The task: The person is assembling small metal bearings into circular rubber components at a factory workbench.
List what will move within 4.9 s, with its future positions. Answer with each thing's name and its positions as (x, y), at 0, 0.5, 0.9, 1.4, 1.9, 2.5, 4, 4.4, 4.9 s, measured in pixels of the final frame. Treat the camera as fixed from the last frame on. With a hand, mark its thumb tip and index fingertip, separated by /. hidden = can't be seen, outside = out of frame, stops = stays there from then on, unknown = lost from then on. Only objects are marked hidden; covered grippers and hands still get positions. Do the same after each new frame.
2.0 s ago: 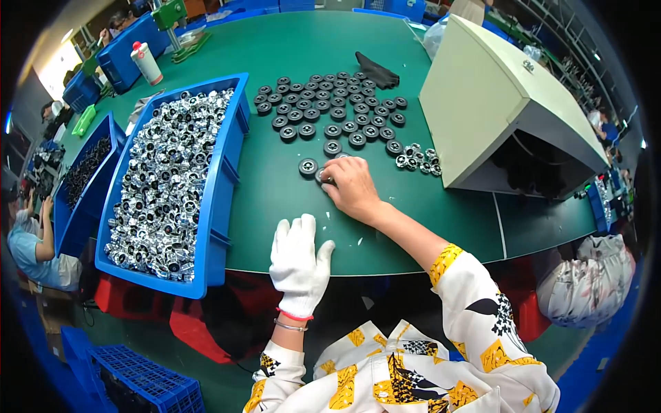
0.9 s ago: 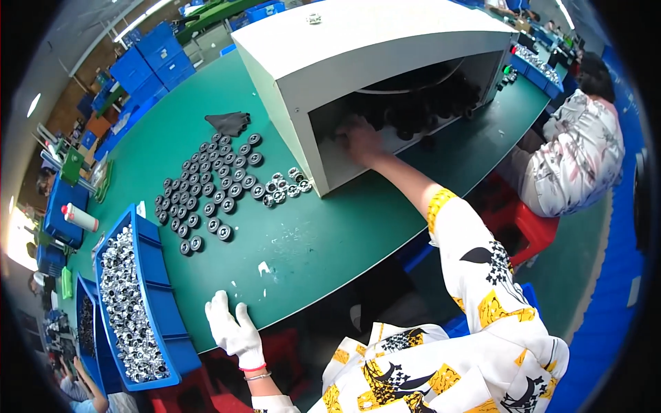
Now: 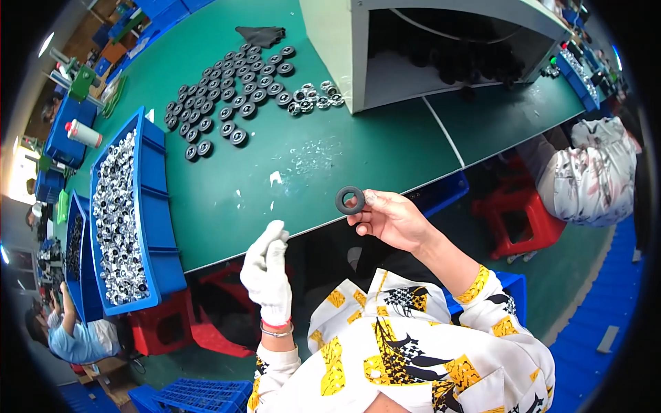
black rubber ring: (350, 200) (325, 231) (307, 241) (307, 247) (299, 245) (315, 239) (287, 231) (287, 225) (317, 227)
shiny metal bearing hub: (294, 108) (294, 108) (294, 108) (294, 108) (294, 108) (294, 108) (294, 111) (278, 198) (318, 226)
left hand: (275, 242)/(273, 225) (331, 258)/(294, 217) (314, 252)/(302, 217) (283, 251)/(310, 219) (283, 254)/(302, 218) (307, 245)/(312, 227) (277, 239)/(285, 210) (278, 234)/(285, 205) (316, 234)/(313, 207)
right hand: (370, 191)/(353, 200) (340, 223)/(328, 229) (336, 237)/(326, 239) (329, 254)/(324, 230) (331, 302)/(329, 284) (328, 247)/(326, 233) (305, 115)/(297, 108) (297, 203)/(289, 189) (334, 235)/(333, 223)

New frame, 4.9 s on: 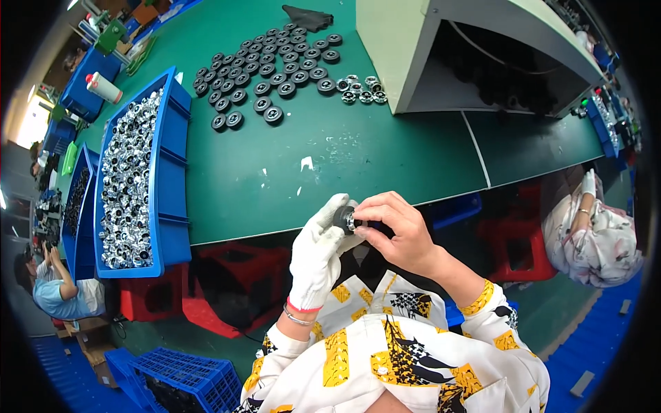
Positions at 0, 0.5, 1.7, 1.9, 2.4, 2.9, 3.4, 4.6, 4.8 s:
black rubber ring: (346, 220) (350, 229) (394, 215) (392, 212) (387, 220) (386, 220) (373, 224) stops
shiny metal bearing hub: (351, 220) hidden hidden hidden hidden (400, 223) hidden (383, 224) (380, 227)
left hand: (344, 227)/(343, 199) (357, 235)/(348, 205) (401, 220)/(401, 195) (400, 214)/(398, 198) (390, 218)/(387, 204) (390, 225)/(385, 205) (374, 225)/(373, 205) (371, 228)/(369, 208) (375, 233)/(371, 210)
right hand: (362, 231)/(365, 219) (361, 240)/(365, 212) (406, 219)/(408, 204) (399, 219)/(407, 206) (396, 230)/(395, 213) (389, 233)/(393, 212) (390, 232)/(375, 210) (380, 242)/(378, 209) (379, 245)/(375, 214)

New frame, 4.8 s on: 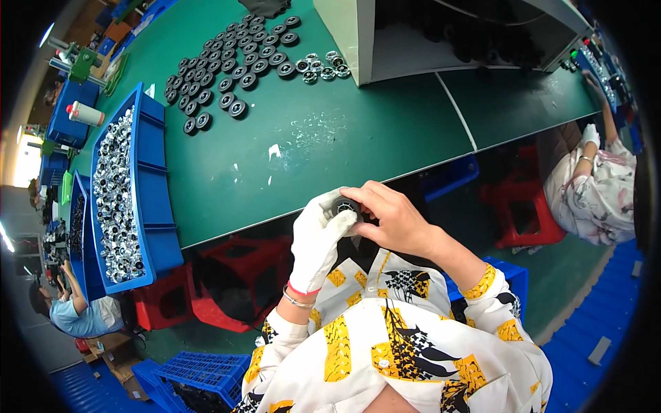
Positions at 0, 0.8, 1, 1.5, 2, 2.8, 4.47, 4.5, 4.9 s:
black rubber ring: (346, 210) (348, 209) (351, 207) (354, 211) (356, 211) (358, 210) (376, 187) (375, 189) (367, 193)
shiny metal bearing hub: (345, 210) (349, 209) (351, 207) (354, 211) (356, 211) (357, 211) (376, 187) (375, 189) (367, 193)
left hand: (351, 214)/(346, 190) (350, 213)/(346, 188) (351, 212)/(342, 183) (359, 216)/(347, 183) (361, 217)/(347, 181) (363, 216)/(348, 180) (327, 206)/(324, 184) stops
right hand: (358, 226)/(348, 194) (358, 220)/(349, 194) (358, 224)/(356, 191) (354, 220)/(356, 191) (356, 222)/(362, 197) (356, 222)/(358, 195) (383, 207)/(367, 169) (385, 207)/(366, 170) (382, 210)/(358, 171)

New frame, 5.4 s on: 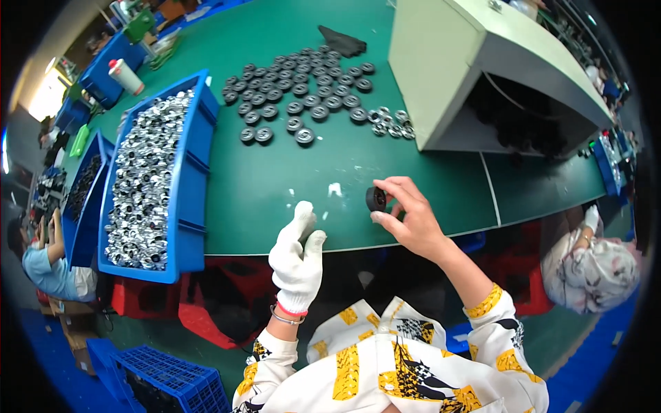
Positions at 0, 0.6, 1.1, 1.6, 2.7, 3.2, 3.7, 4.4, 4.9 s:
black rubber ring: (376, 199) (316, 125) stops
shiny metal bearing hub: (379, 198) (316, 125) stops
black rubber ring: hidden hidden hidden hidden hidden (471, 122) (466, 133) (383, 253) (373, 251)
left hand: (321, 232)/(306, 206) (313, 220)/(295, 198) (303, 222)/(294, 202) (297, 221)/(288, 204) (299, 222)/(287, 203) (300, 221)/(289, 202) (296, 220)/(291, 203) (385, 274)/(369, 229) (374, 272)/(354, 231)
right hand: (378, 216)/(377, 183) (342, 141)/(335, 127) (464, 156)/(464, 148) (459, 109)/(461, 91) (436, 102)/(439, 85) (465, 128)/(471, 111) (473, 140)/(468, 140) (396, 247)/(388, 253) (385, 252)/(378, 251)

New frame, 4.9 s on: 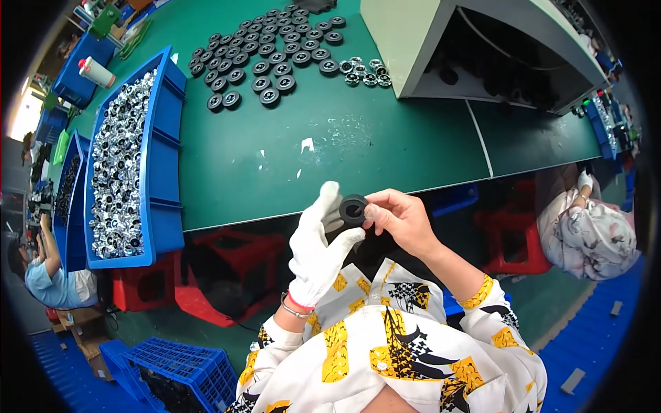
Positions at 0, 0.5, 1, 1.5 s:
black rubber ring: (354, 210) (351, 212) (348, 210) (320, 191)
left hand: (358, 232)/(333, 189) (345, 224)/(338, 193) (340, 221)/(338, 195) (306, 198)/(325, 192)
right hand: (367, 210)/(360, 209) (364, 224)/(364, 205) (356, 211)/(354, 196) (357, 100)/(356, 87)

